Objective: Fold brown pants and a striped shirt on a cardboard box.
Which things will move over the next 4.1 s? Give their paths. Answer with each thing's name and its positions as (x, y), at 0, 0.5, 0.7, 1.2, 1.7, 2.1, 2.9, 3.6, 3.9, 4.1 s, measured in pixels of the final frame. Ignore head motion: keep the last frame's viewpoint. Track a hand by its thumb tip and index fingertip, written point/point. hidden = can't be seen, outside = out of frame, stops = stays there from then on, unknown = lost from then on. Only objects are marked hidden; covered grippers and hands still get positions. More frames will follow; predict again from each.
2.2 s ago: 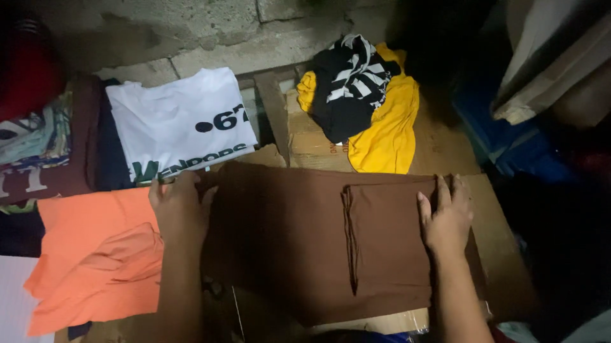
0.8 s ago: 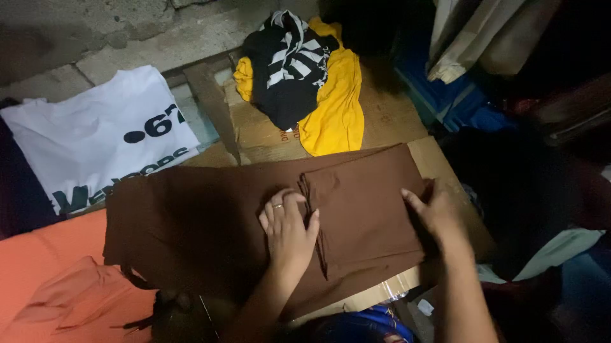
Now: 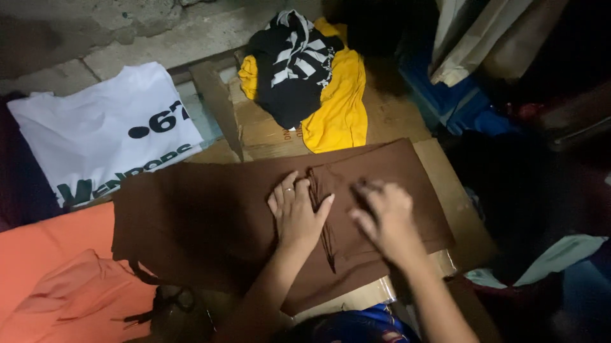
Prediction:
brown drawstring pants: (282, 224) (281, 218) (282, 215) (283, 221) (291, 228) (291, 213) (283, 186) (284, 180) (290, 191) (290, 191)
left hand: (330, 197)/(305, 179) (322, 181)/(315, 173) (320, 183)/(323, 168) (340, 194)/(329, 165) (207, 165)/(188, 151) (199, 169)/(174, 160) (319, 182)/(314, 154) (327, 215)/(320, 189) (259, 210)/(236, 189) (157, 195)/(126, 199)
right hand: (358, 211)/(366, 186) (349, 260)/(336, 229) (353, 257)/(342, 230) (364, 208)/(370, 174) (412, 156)/(432, 146) (420, 130)/(435, 129) (320, 236)/(325, 199) (340, 228)/(336, 205) (331, 231)/(343, 211) (304, 229)/(307, 206)

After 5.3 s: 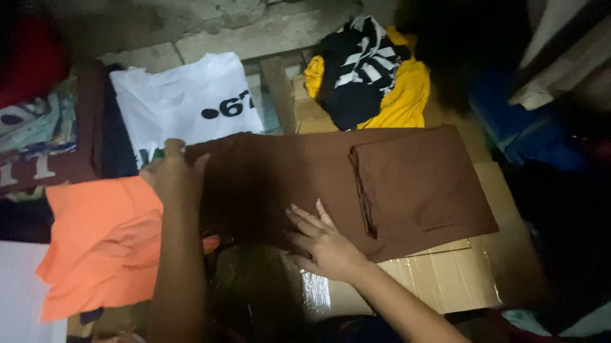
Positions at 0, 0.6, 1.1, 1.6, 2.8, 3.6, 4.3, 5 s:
brown drawstring pants: (329, 192) (329, 195) (329, 195) (329, 195) (320, 202) (327, 199) stops
left hand: (206, 158)/(181, 148) (319, 198)/(304, 165) (360, 213)/(356, 177) (366, 221)/(366, 190) (369, 183)/(356, 152) (458, 131)/(438, 111) (392, 183)/(375, 162) (418, 191)/(405, 150)
right hand: (292, 262)/(288, 239) (331, 201)/(349, 163) (370, 184)/(366, 158) (437, 176)/(453, 163) (372, 261)/(378, 213) (367, 242)/(371, 218) (494, 233)/(477, 205) (483, 242)/(480, 236)

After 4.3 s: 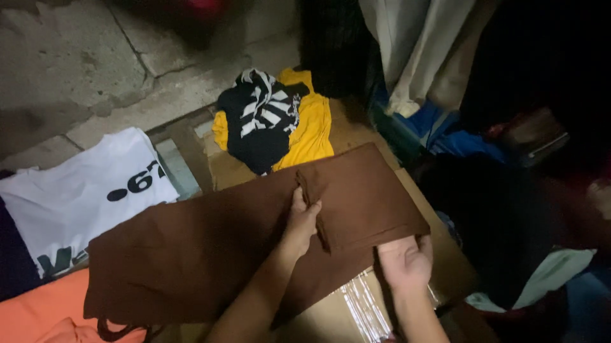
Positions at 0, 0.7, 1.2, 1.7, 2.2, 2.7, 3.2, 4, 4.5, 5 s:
brown drawstring pants: (260, 243) (261, 239) (259, 236) (255, 235) (255, 235) (250, 236) (264, 236) (228, 249) stops
left hand: (320, 201)/(304, 185) (345, 203)/(324, 168) (337, 193)/(319, 164) (350, 202)/(339, 169) (356, 239)/(325, 183) (360, 241)/(342, 201) (347, 224)/(323, 187) (250, 211)/(261, 204) (258, 209)/(248, 197) (284, 203)/(265, 180)
right hand: (419, 223)/(399, 201) (415, 233)/(413, 228) (355, 244)/(359, 219) (362, 218)/(366, 209) (371, 190)/(390, 163) (377, 169)/(390, 150) (401, 181)/(409, 165) (256, 253)/(255, 211) (289, 201)/(298, 169) (288, 194)/(289, 166)

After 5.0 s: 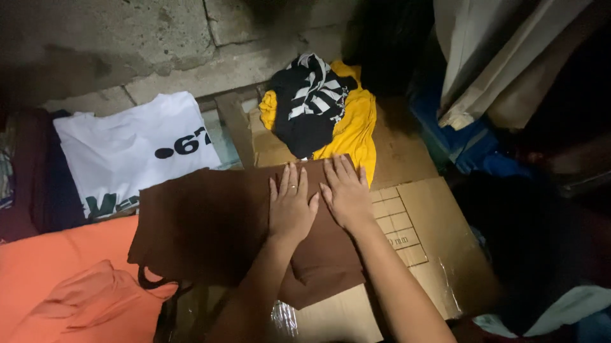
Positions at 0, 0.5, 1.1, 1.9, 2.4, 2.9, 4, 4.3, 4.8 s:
brown drawstring pants: (258, 229) (258, 229) (261, 220) (256, 222) (261, 226) (344, 234) (308, 229) (299, 238) (282, 245)
left hand: (316, 193)/(301, 168) (335, 277)/(338, 227) (378, 260)/(386, 247) (357, 256)/(351, 239) (306, 215)/(281, 186) (370, 234)/(355, 198) (279, 181)/(315, 178) (248, 177)/(294, 172) (245, 199)/(229, 191)
right hand: (322, 185)/(327, 158) (325, 186)/(334, 156) (326, 187)/(333, 155) (330, 185)/(342, 156) (356, 211)/(356, 197) (439, 211)/(427, 193) (331, 220)/(341, 185) (302, 231)/(312, 186) (264, 227)/(277, 187)

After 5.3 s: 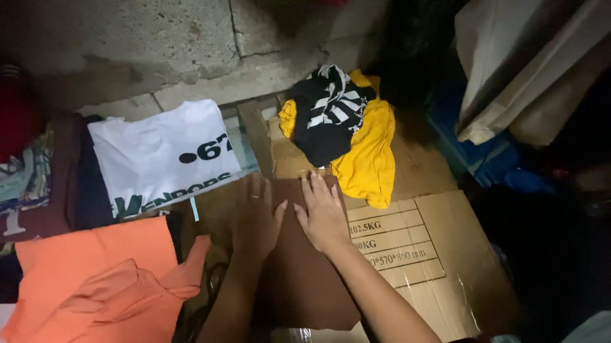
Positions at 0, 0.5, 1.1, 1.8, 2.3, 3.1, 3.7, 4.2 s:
brown drawstring pants: (301, 252) (296, 251) (294, 226) (297, 220) (308, 206) (301, 219) (304, 220) (312, 219)
left hand: (283, 201)/(262, 179) (268, 219)/(234, 211) (264, 191)/(237, 168) (222, 275)/(223, 251) (209, 246)/(195, 228) (232, 197)/(233, 183) (239, 178)/(234, 167) (216, 181)/(220, 191)
right hand: (296, 207)/(306, 176) (324, 214)/(346, 195) (330, 169)/(344, 143) (365, 237)/(357, 225) (290, 241)/(290, 210) (266, 252)/(278, 229) (273, 271)/(269, 228) (376, 203)/(380, 194)

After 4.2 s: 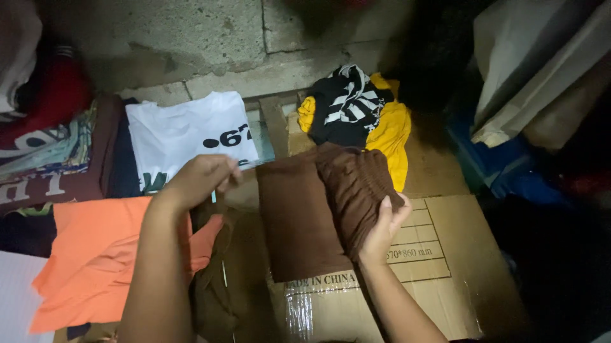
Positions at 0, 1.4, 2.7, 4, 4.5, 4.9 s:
brown drawstring pants: (323, 212) (314, 216) (308, 210) (308, 215) (312, 208) (287, 210)
left hand: (235, 169)/(238, 180) (257, 147)/(257, 138) (305, 232)/(299, 233) (279, 207)/(254, 195) (299, 207)/(272, 190) (267, 207)/(252, 183)
right hand: (385, 200)/(390, 192) (324, 220)/(329, 207) (316, 194)/(324, 186) (332, 199)/(340, 180) (346, 210)/(360, 192) (326, 207)/(338, 194)

